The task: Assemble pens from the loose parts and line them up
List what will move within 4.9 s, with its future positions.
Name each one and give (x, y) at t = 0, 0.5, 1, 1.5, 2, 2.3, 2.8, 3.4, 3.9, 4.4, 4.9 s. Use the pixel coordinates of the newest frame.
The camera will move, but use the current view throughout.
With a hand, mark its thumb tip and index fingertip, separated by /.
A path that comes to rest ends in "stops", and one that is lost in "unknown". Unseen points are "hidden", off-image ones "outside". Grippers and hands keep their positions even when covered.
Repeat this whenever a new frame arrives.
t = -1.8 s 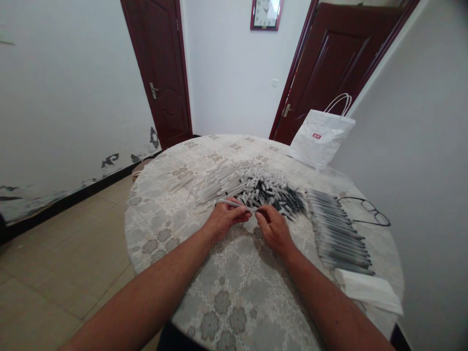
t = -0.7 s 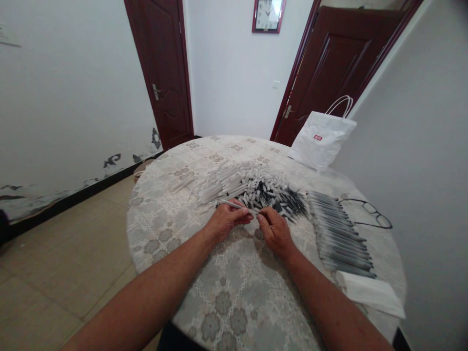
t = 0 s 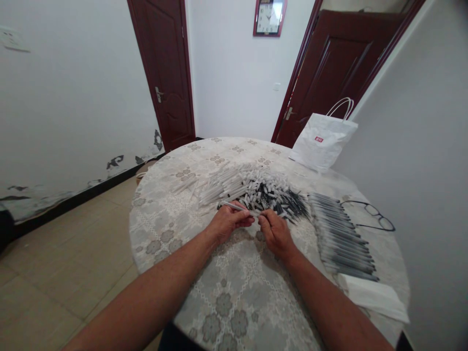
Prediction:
translucent grey pen: (242, 209) (244, 210) (250, 205) (268, 201) (268, 201) (264, 202) (261, 204) (258, 207) (250, 209) stops
left hand: (250, 212)/(245, 212) (250, 213)/(246, 212) (248, 209)/(245, 210) (237, 217)/(244, 211) (242, 222)/(247, 213) (238, 206)/(238, 204) (239, 202)/(240, 197) (242, 206)/(241, 200) (232, 195)/(231, 196) (232, 196)/(231, 200) (235, 198)/(234, 201)
right hand: (261, 218)/(260, 221) (262, 219)/(260, 223) (267, 214)/(265, 212) (285, 207)/(282, 203) (285, 206)/(283, 203) (283, 208)/(281, 204) (280, 209)/(278, 205) (277, 211)/(275, 207) (263, 220)/(258, 215) (260, 221)/(254, 218) (261, 216)/(262, 220)

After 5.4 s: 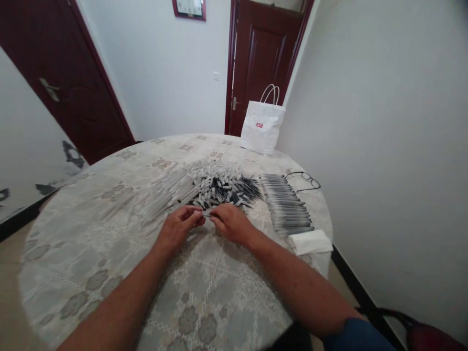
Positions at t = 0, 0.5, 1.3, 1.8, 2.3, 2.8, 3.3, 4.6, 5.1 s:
translucent grey pen: (207, 214) (284, 197) (279, 197) hidden hidden hidden hidden hidden hidden
left hand: (202, 214)/(201, 212) (205, 215)/(204, 219) (203, 218)/(203, 222) (191, 213)/(192, 215) (187, 211)/(190, 212) (147, 205)/(151, 200) (164, 213)/(168, 209) (182, 218)/(181, 219) (194, 217)/(188, 221)
right hand: (212, 220)/(210, 218) (281, 199)/(278, 199) (277, 200)/(273, 199) (225, 211)/(223, 211) (221, 212)/(220, 210) (223, 211)/(218, 208) (225, 205)/(222, 202) (231, 205)/(229, 204) (224, 207)/(226, 204)

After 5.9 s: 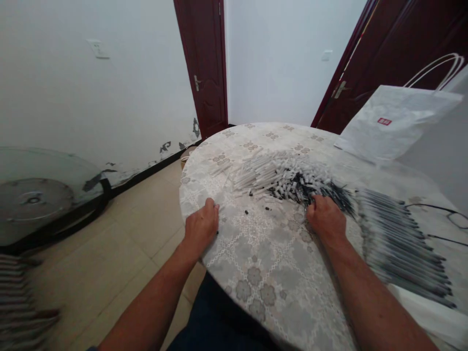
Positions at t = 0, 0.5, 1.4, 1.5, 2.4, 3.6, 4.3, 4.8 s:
translucent grey pen barrel: hidden hidden hidden hidden (285, 209) (285, 205) (285, 198) (285, 198)
thin black ink refill: hidden hidden (326, 197) (333, 196) (338, 195) (300, 202) (341, 194) (343, 194)
left hand: (218, 208)/(214, 209) (252, 206)/(248, 204) (264, 178)/(267, 182) unknown
right hand: (314, 204)/(314, 198) (313, 204)/(312, 196) (331, 203)/(325, 197) (339, 202)/(331, 195) (341, 199)/(333, 192) (301, 203)/(298, 204) (351, 193)/(349, 196) (354, 193)/(352, 196)

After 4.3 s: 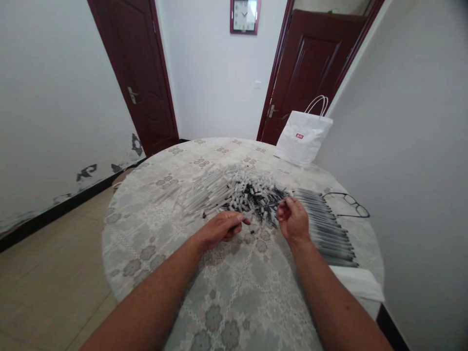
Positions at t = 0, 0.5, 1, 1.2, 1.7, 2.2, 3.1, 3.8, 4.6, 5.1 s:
translucent grey pen barrel: (237, 217) (237, 217) (236, 219) (235, 219) (233, 208) (233, 208) (228, 205) (226, 205) (229, 205) (230, 205)
thin black ink refill: (282, 202) (283, 202) (279, 204) (259, 212) (248, 216) hidden hidden hidden hidden hidden
small black pen tip: (252, 232) (252, 232) (252, 232) (252, 232) (252, 232) (252, 232) (245, 227) (249, 215) stops
left hand: (244, 216)/(250, 225) (243, 215)/(249, 224) (246, 220)/(250, 227) (246, 222)/(250, 222) (236, 209)/(239, 208) (235, 207)/(237, 210) (230, 202)/(230, 204) (232, 203)/(233, 205) (235, 204)/(236, 206) (235, 206)/(237, 206)
right hand: (288, 200)/(288, 202) (289, 199)/(289, 202) (285, 202)/(284, 203) (270, 209)/(269, 209) (252, 222)/(254, 226) (253, 227)/(253, 227) (247, 231)/(247, 229) (250, 219)/(251, 217) (253, 213)/(253, 211) (251, 214)/(252, 213)

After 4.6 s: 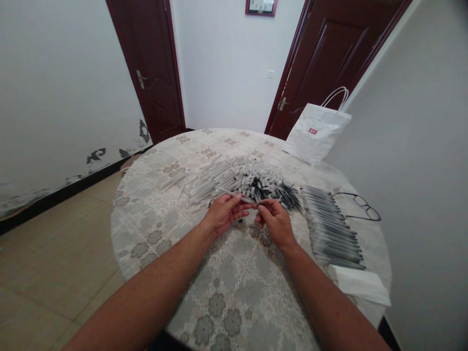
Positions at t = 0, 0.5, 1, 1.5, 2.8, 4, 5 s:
translucent grey pen barrel: (237, 197) (238, 197) (239, 198) (239, 198) (244, 203) (241, 201) (248, 199)
left hand: (242, 196)/(243, 198) (243, 198)/(244, 198) (244, 199)/(245, 198) (246, 200)/(247, 199) (249, 204)/(251, 203) (249, 203)/(251, 203) (246, 207)/(249, 206)

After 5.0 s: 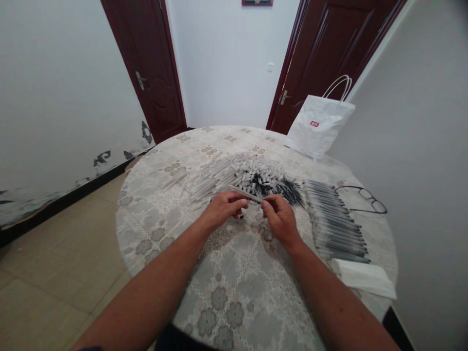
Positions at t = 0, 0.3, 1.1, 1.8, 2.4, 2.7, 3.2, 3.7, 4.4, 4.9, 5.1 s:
translucent grey pen barrel: (248, 195) (262, 191) (262, 194) (254, 194) (250, 194) (245, 197) (243, 199) (243, 200) (254, 204) (333, 203) (331, 205)
left hand: (246, 203)/(249, 202) (237, 211)/(240, 208) unknown
right hand: (265, 203)/(264, 204) (281, 197)/(279, 196) (282, 198)/(277, 195) (280, 199)/(276, 196) (270, 203)/(267, 199) (258, 211)/(254, 204) (255, 213)/(249, 207) (255, 210)/(252, 210) (259, 211)/(255, 208) (336, 207)/(329, 205) (337, 210)/(330, 207)

